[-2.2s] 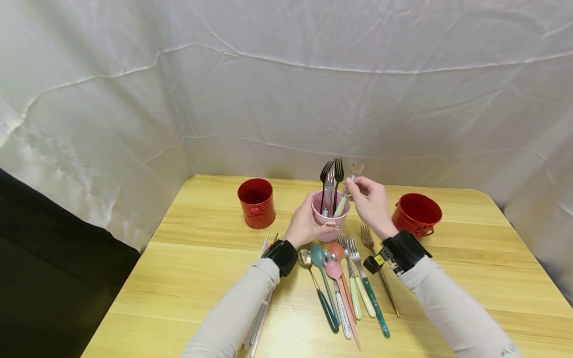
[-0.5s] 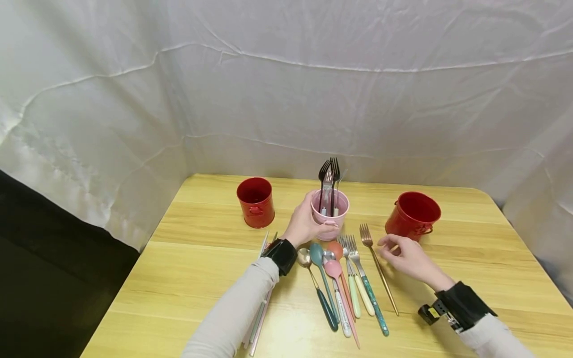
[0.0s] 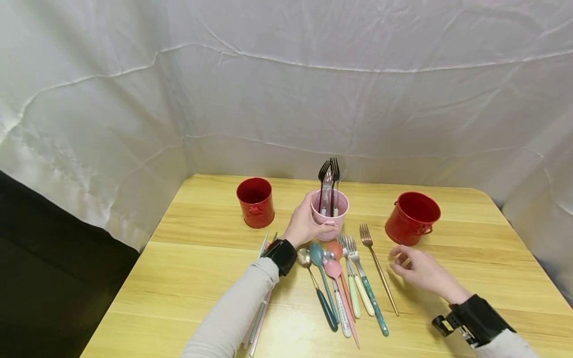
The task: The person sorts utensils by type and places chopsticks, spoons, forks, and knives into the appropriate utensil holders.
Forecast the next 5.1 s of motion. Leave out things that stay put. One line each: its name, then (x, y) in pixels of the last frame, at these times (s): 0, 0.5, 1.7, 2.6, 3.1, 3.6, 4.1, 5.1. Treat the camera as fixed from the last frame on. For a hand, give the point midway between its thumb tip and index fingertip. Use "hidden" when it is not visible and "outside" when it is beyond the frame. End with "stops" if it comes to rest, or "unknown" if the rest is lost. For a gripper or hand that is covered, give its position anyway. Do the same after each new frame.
rose gold fork: (379, 267) (379, 267) (379, 267) (383, 271) (382, 272) (381, 271) (377, 250) (368, 178)
right hand: (391, 263) (384, 271) (384, 276) (381, 275) (376, 269) (375, 267) (372, 248) (361, 182)

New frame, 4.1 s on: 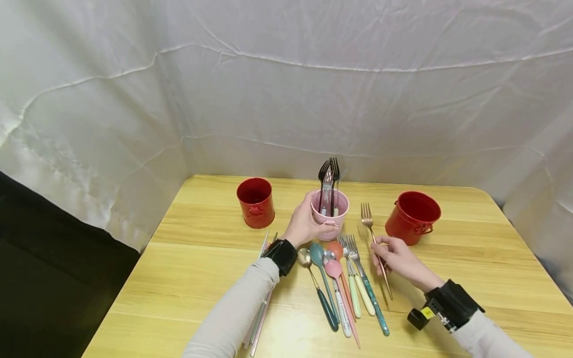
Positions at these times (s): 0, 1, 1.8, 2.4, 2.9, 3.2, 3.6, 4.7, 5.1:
rose gold fork: (377, 250) (368, 177) (339, 184) (317, 198) stops
right hand: (373, 248) (361, 182) (337, 189) (345, 196) (356, 213) (360, 230) (365, 255) (366, 272) (369, 271)

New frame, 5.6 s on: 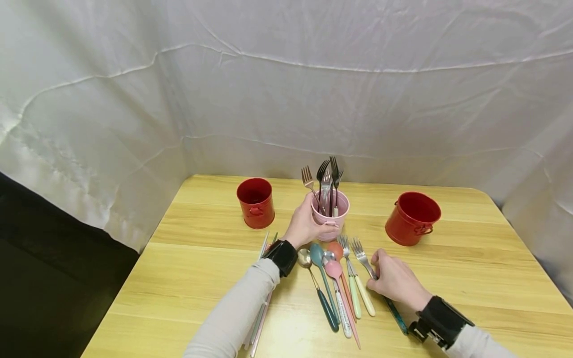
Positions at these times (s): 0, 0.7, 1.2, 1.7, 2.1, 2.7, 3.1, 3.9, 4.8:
fork with teal handle: (379, 284) (381, 283) (381, 281) (378, 272) (376, 262) (371, 239) (366, 215) (360, 172) (316, 197)
right hand: (373, 275) (374, 277) (374, 275) (369, 267) (368, 259) (364, 236) (360, 213) (354, 171) (333, 193)

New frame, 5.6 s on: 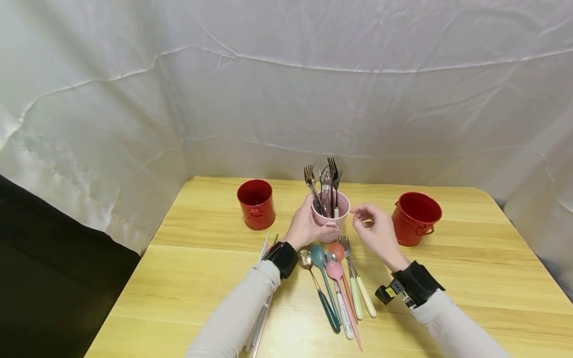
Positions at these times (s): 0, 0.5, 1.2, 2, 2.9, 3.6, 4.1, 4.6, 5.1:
fork with cream handle: (358, 278) (358, 278) (358, 278) (360, 277) (367, 280) (370, 280) (371, 277) (376, 269) (377, 259)
right hand: (356, 216) (362, 241) (355, 266) (355, 273) (358, 273) (362, 273) (363, 269) (367, 260) (368, 251)

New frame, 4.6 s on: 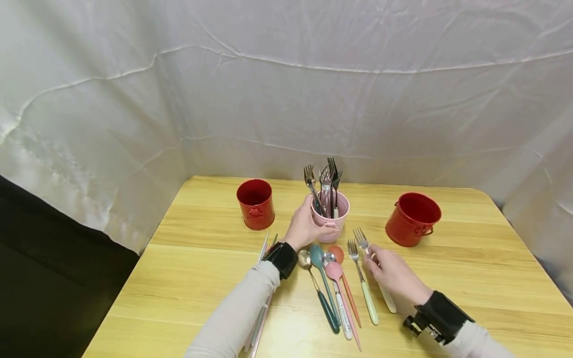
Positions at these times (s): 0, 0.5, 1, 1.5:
fork with cream handle: (375, 270) (376, 260) (371, 242) hidden
right hand: (366, 261) (367, 251) (363, 236) unknown

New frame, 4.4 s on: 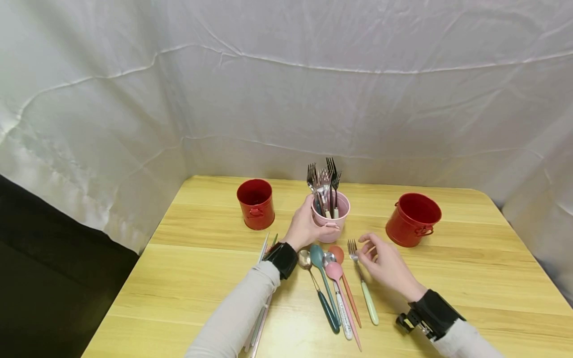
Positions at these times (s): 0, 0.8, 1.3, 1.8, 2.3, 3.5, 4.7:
fork with pale green handle: (364, 281) (364, 281) (363, 281) (363, 281) (365, 282) (365, 270) (369, 222)
right hand: (361, 247) (364, 275) (363, 281) (363, 280) (367, 279) (362, 264) (367, 220)

